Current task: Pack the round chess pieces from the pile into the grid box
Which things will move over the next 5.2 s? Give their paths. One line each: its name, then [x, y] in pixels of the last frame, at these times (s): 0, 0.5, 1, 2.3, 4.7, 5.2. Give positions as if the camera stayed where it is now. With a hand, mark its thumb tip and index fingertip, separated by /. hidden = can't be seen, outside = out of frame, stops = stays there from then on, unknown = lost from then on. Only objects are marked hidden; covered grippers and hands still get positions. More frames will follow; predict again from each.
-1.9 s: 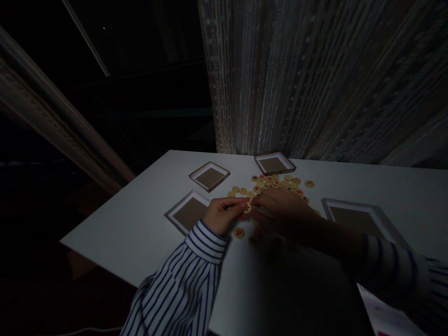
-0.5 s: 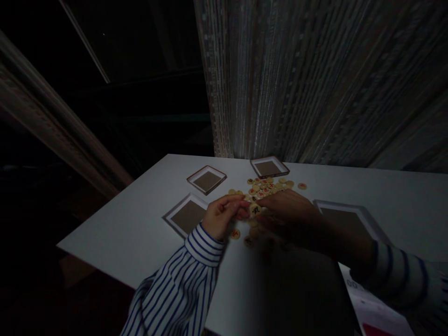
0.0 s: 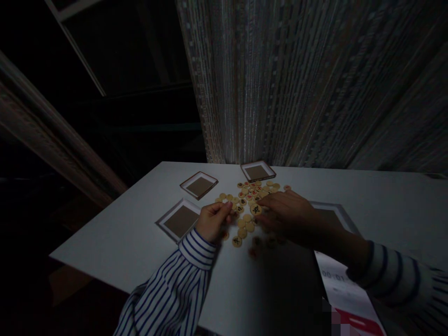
round wooden chess piece with black character: [256, 210] [279, 212] [304, 209] [317, 206] hidden hidden
left hand: [238, 204]/[234, 212] [278, 211]/[273, 209] [301, 204]/[293, 201] [315, 205]/[307, 204] [305, 232]/[307, 228] [307, 233]/[309, 231]
right hand: [260, 217]/[257, 206] [281, 218]/[276, 209] [306, 213]/[294, 202] [315, 211]/[305, 202] [321, 230]/[314, 232] [321, 230]/[311, 231]

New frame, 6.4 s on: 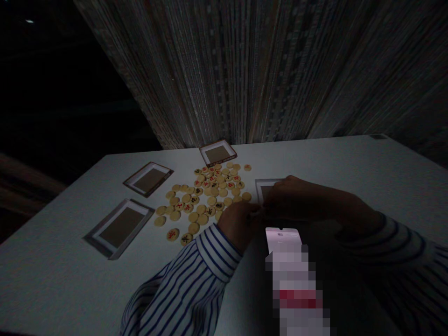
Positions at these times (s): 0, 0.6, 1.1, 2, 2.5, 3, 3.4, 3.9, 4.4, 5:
round wooden chess piece with black character: hidden hidden hidden hidden [186, 230] [188, 228] [190, 228] [183, 227] [177, 216] [178, 217]
left hand: [259, 216]/[260, 209] [249, 206]/[254, 205] [225, 186]/[227, 184] [187, 178]/[191, 179] [174, 200]/[177, 198] [198, 231]/[191, 225] [198, 232]/[192, 229] [190, 230]/[186, 225] [182, 220]/[188, 206] [184, 222]/[190, 211]
right hand: [273, 210]/[272, 213] [277, 179]/[271, 180] [276, 173]/[269, 173] [236, 179]/[234, 182] [214, 195]/[213, 198] [215, 203]/[219, 209] [216, 204]/[221, 211] [215, 204]/[219, 209] [216, 200]/[220, 204] [215, 201]/[222, 206]

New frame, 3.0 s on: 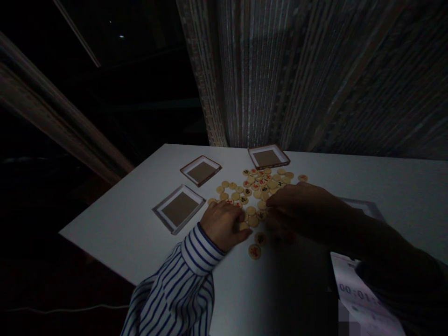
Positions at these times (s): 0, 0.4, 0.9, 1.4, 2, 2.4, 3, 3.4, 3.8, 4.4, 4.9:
round wooden chess piece with black character: [244, 227] [244, 227] [241, 224] [237, 213] [243, 215] [242, 212] [241, 208] [242, 206] [242, 208] [240, 206] [234, 213]
left hand: [249, 232]/[241, 224] [248, 232]/[241, 228] [243, 229]/[239, 223] [238, 218]/[242, 205] [243, 221]/[247, 211] [244, 220]/[247, 207] [240, 212]/[244, 202] [239, 208]/[243, 199] [242, 210]/[239, 197] [229, 198]/[228, 189] [210, 184]/[212, 177]
right hand: [277, 210]/[278, 217] [278, 211]/[282, 219] [277, 210]/[280, 217] [278, 206]/[279, 211] [277, 207]/[281, 214] [277, 208]/[279, 213] [278, 209]/[279, 214] [276, 209]/[278, 216] [255, 214]/[245, 208] [247, 211]/[246, 206] [239, 215]/[241, 213]

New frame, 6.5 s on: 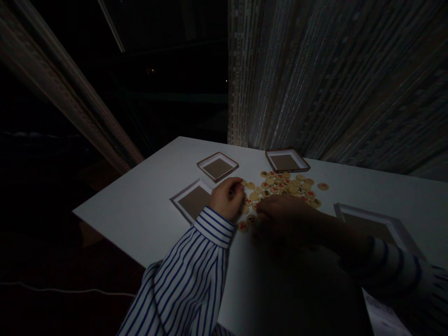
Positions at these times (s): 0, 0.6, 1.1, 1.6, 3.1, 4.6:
left hand: [241, 187]/[243, 182] [243, 188]/[246, 183] [258, 200]/[256, 188] [264, 205]/[262, 194] [261, 201]/[261, 188] [262, 195]/[254, 192]
right hand: [266, 217]/[263, 216] [263, 205]/[261, 201] [265, 198]/[259, 197] [264, 195]/[258, 198] [267, 196]/[264, 193] [268, 204]/[260, 201]

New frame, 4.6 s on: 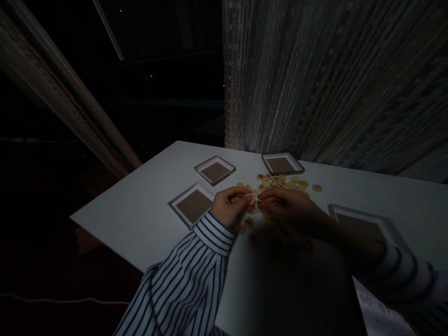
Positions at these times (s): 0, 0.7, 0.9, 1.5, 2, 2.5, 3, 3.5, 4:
round wooden chess piece with black character: [255, 200] [261, 200] [268, 204] [294, 213] [335, 212] [360, 210] [360, 215] [356, 222] [361, 222]
left hand: [257, 198]/[250, 195] [262, 199]/[260, 193] [267, 203]/[264, 196] [290, 212]/[285, 202] [327, 209]/[316, 201] [347, 203]/[340, 201] [356, 212]/[341, 209] [354, 217]/[335, 214] [338, 215]/[330, 214]
right hand: [263, 206]/[256, 204] [281, 207]/[277, 202] [295, 207]/[289, 203] [327, 209]/[313, 206] [345, 217]/[321, 207] [349, 214]/[330, 200] [350, 220]/[334, 210] [348, 225]/[332, 216] [360, 226]/[346, 220]

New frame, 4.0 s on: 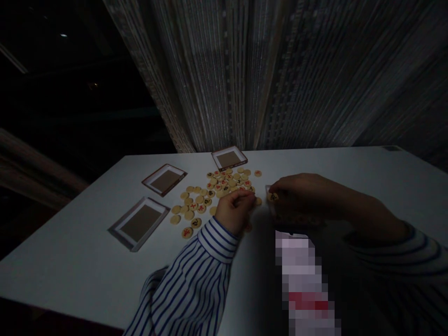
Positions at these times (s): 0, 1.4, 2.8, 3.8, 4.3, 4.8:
round wooden chess piece with black character: [274, 197] [276, 206] hidden [277, 216] hidden hidden
left hand: [257, 196]/[255, 196] [256, 198]/[254, 198] [256, 196]/[254, 199] [229, 177]/[226, 180] [227, 217]/[227, 214] [239, 238]/[233, 227]
right hand: [277, 199]/[271, 197] [280, 206]/[280, 212] [284, 206]/[281, 213] [281, 180]/[266, 176] [255, 205]/[254, 209] [257, 211]/[258, 214]

